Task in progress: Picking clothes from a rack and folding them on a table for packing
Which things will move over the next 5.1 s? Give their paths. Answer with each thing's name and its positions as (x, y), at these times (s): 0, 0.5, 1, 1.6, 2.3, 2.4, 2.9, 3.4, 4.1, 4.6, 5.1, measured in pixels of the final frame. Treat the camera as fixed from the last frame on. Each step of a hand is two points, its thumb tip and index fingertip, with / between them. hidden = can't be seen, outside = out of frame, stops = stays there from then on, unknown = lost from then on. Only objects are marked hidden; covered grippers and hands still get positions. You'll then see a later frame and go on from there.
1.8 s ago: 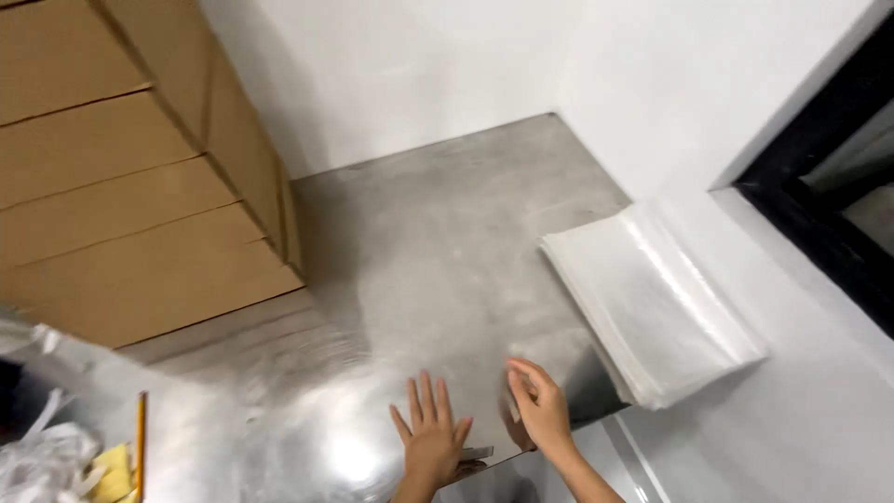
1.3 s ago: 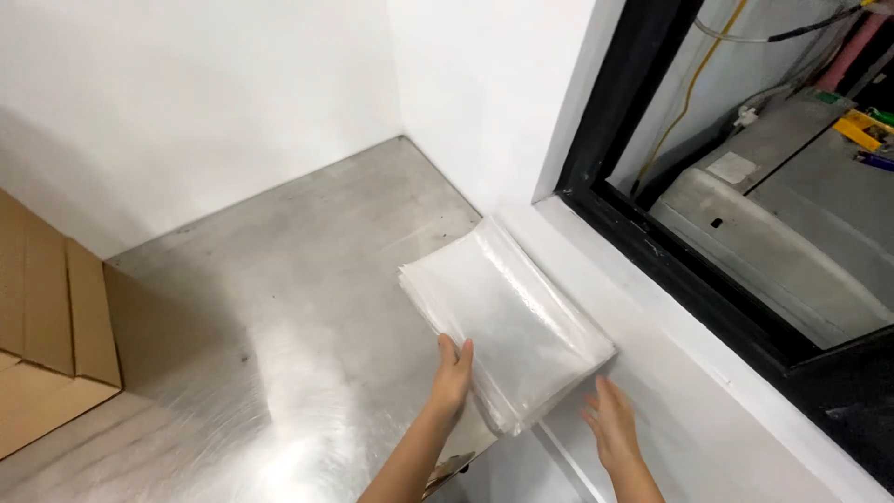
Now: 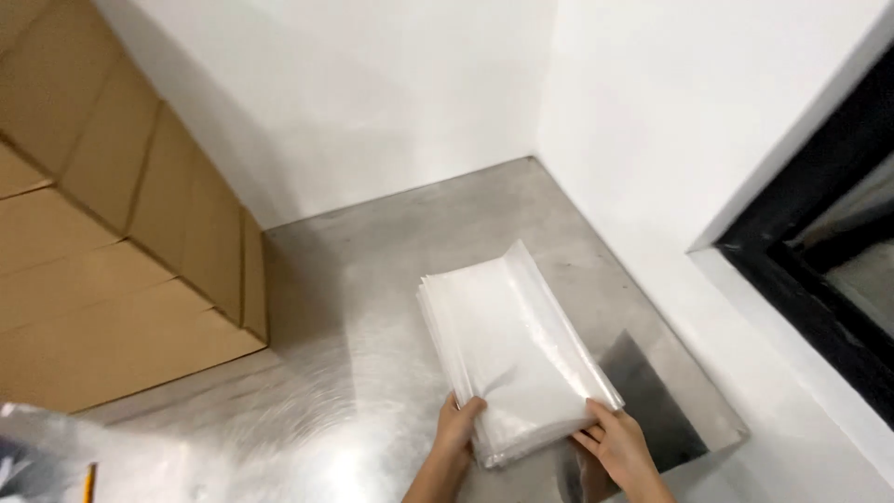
stack of clear plastic bags: (514, 355) (361, 340) (328, 281) (326, 291) stops
left hand: (482, 408)/(479, 391) (294, 407)/(287, 401) (315, 372)/(320, 370) (314, 372)/(314, 350) outside outside outside outside unknown
right hand: (594, 401)/(600, 404) (417, 371)/(422, 376) (357, 307)/(363, 314) (337, 408)/(332, 386) outside/(306, 496) outside outside outside unknown

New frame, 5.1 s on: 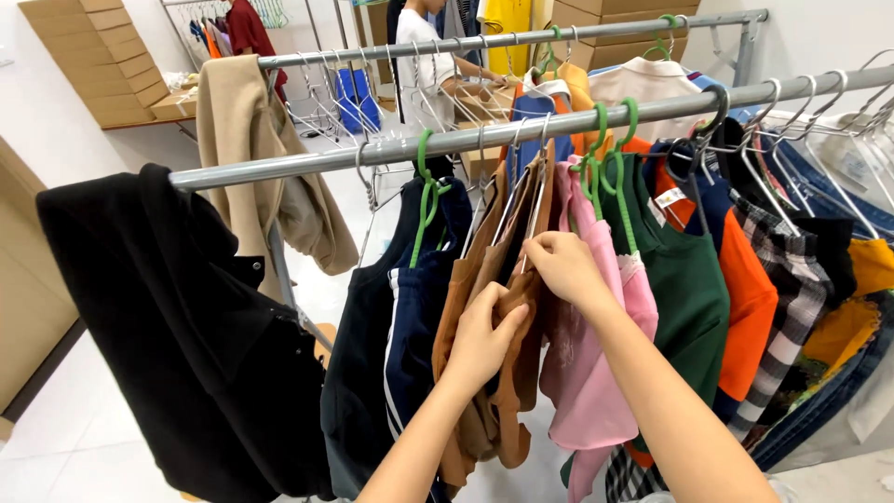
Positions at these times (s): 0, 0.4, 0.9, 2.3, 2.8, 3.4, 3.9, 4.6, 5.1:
brown T-shirt: (521, 335) (522, 376) (510, 401) (500, 438) outside outside hidden hidden hidden
silver wire hanger: (535, 207) (532, 230) (537, 243) (514, 270) (514, 270) hidden hidden hidden hidden
left hand: (526, 305)/(515, 309) (521, 332)/(512, 333) (512, 365)/(504, 364) (494, 385)/(499, 400) (486, 474)/(491, 470) outside outside unknown
right hand: (520, 246)/(517, 256) (519, 248)/(515, 262) (530, 245)/(539, 230) (578, 365)/(575, 350) outside/(487, 490) outside unknown

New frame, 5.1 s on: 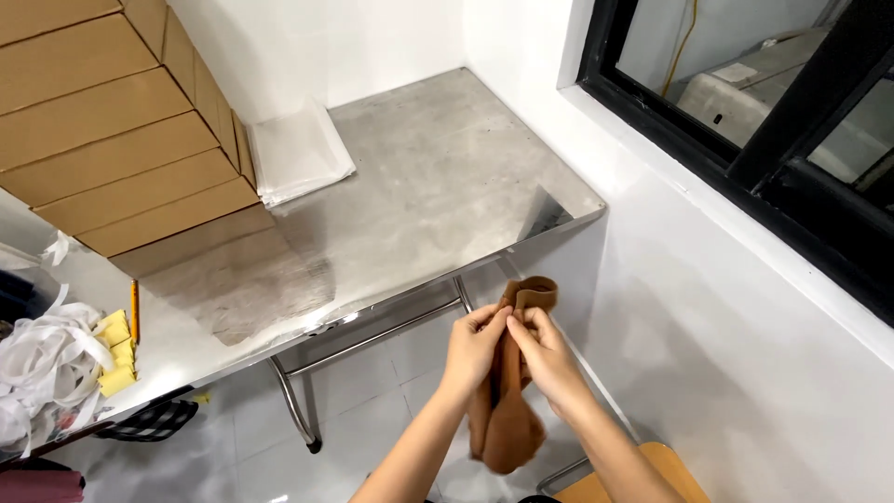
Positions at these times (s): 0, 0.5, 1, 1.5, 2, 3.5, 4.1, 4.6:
brown T-shirt: (508, 384) (492, 373) (489, 374) (494, 368) (518, 371) (573, 357) (567, 335) (564, 348)
left hand: (513, 309)/(516, 308) (503, 318)/(512, 307) (501, 313)/(509, 296) (493, 330)/(514, 298) (472, 345)/(478, 339) (453, 344)/(451, 344) (471, 347)/(458, 347) (460, 368)/(452, 372)
right hand: (509, 320)/(506, 325) (515, 311)/(504, 326) (505, 301)/(502, 316) (495, 301)/(515, 274) (501, 310)/(525, 302) (671, 329)/(673, 315) (701, 277)/(699, 258) (686, 266)/(681, 255)

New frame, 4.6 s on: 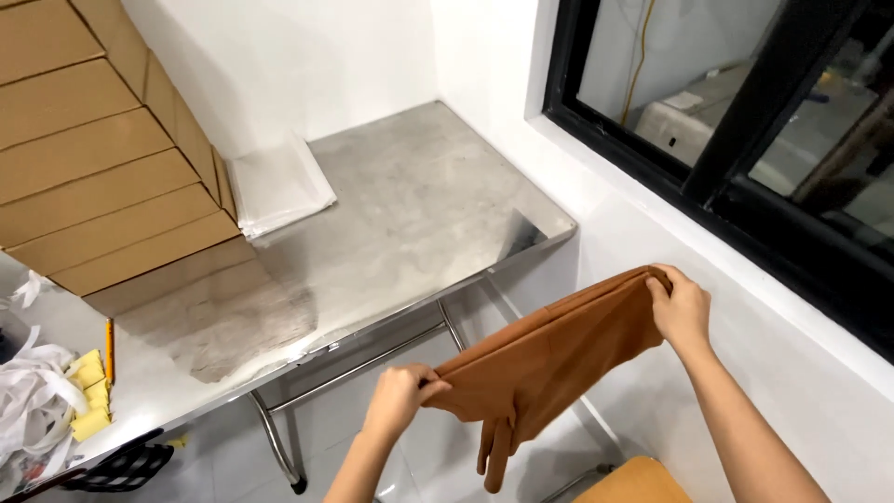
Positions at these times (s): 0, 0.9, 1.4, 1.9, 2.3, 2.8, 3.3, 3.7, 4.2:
brown T-shirt: (545, 361) (514, 330) (484, 280) (401, 205) (403, 199) (404, 196) (402, 195) (410, 193) (415, 201)
left hand: (445, 386)/(437, 391) (404, 368)/(409, 366) (325, 325)/(329, 328) (265, 238)/(271, 241) (281, 225)/(290, 231) (298, 216)/(308, 223) (333, 213)/(325, 212) (338, 222)/(309, 213) (341, 230)/(306, 221)
right hand: (652, 276)/(648, 266) (612, 232)/(607, 216) (524, 154)/(541, 149) (420, 82)/(436, 79) (398, 95)/(415, 93) (397, 136)/(417, 135) (388, 151)/(393, 140) (370, 234)/(370, 237) (363, 211)/(363, 202)

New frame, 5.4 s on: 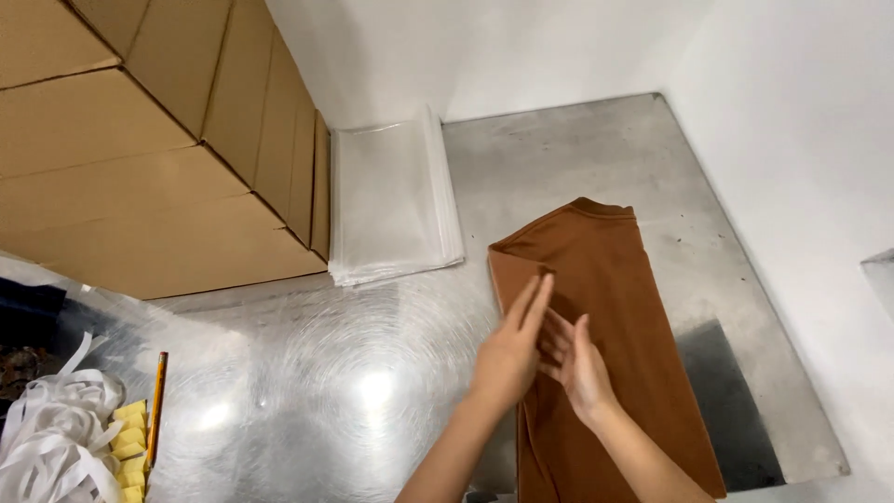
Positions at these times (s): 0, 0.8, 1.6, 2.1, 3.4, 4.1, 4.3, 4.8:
brown T-shirt: (601, 349) (597, 356) (597, 334) (587, 310) (603, 365) (595, 342) (595, 350) (598, 353)
left hand: (527, 353)/(546, 280) (528, 390)/(516, 348) (493, 313)/(496, 297) (515, 250)/(510, 237) (529, 303)/(519, 279) (517, 266)/(527, 254) (520, 291)/(524, 280) (524, 280)/(518, 252)
right hand: (586, 318)/(542, 309) (569, 347)/(587, 300) (650, 264)/(657, 240) (623, 218)/(634, 205) (638, 285)/(634, 259) (654, 265)/(651, 255) (653, 282)/(650, 275) (643, 280)/(642, 262)

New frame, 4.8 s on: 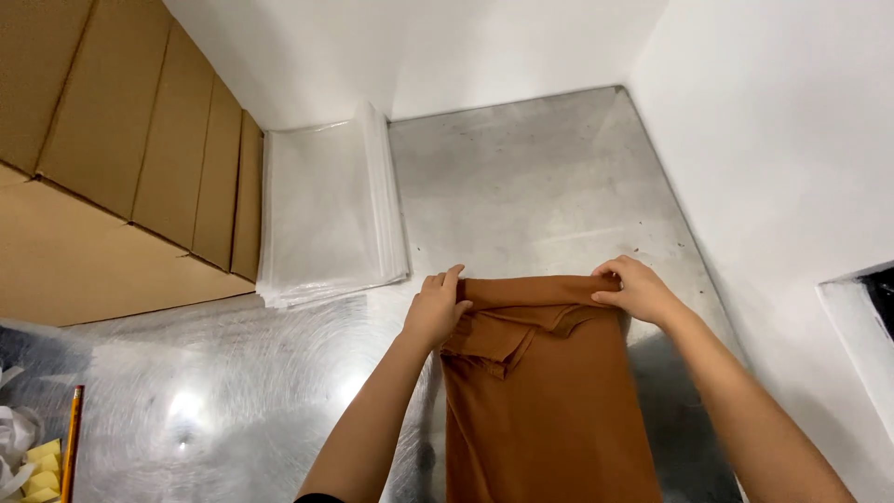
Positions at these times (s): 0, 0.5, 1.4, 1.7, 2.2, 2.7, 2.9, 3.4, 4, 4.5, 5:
brown T-shirt: (545, 380) (549, 403) (543, 382) (540, 402) (542, 424) (536, 462) (533, 466) (543, 479) outside (533, 465) (514, 469)
left hand: (466, 303)/(460, 272) (459, 361)/(467, 347) (467, 307)/(468, 283) (459, 345)/(469, 324) (453, 378)/(466, 353) (466, 419)/(476, 413) (473, 440)/(479, 406) (486, 453)/(479, 440) (523, 498)/(515, 458) (489, 430)/(491, 394) (480, 467)/(489, 435)
right hand: (594, 300)/(595, 279) (612, 352)/(607, 334) (596, 307)/(598, 287) (616, 353)/(600, 332) (543, 353)/(551, 324) (556, 427)/(551, 396) (575, 433)/(553, 411) (556, 404)/(555, 385) (565, 501)/(565, 449) (547, 442)/(546, 399) (535, 474)/(539, 433)

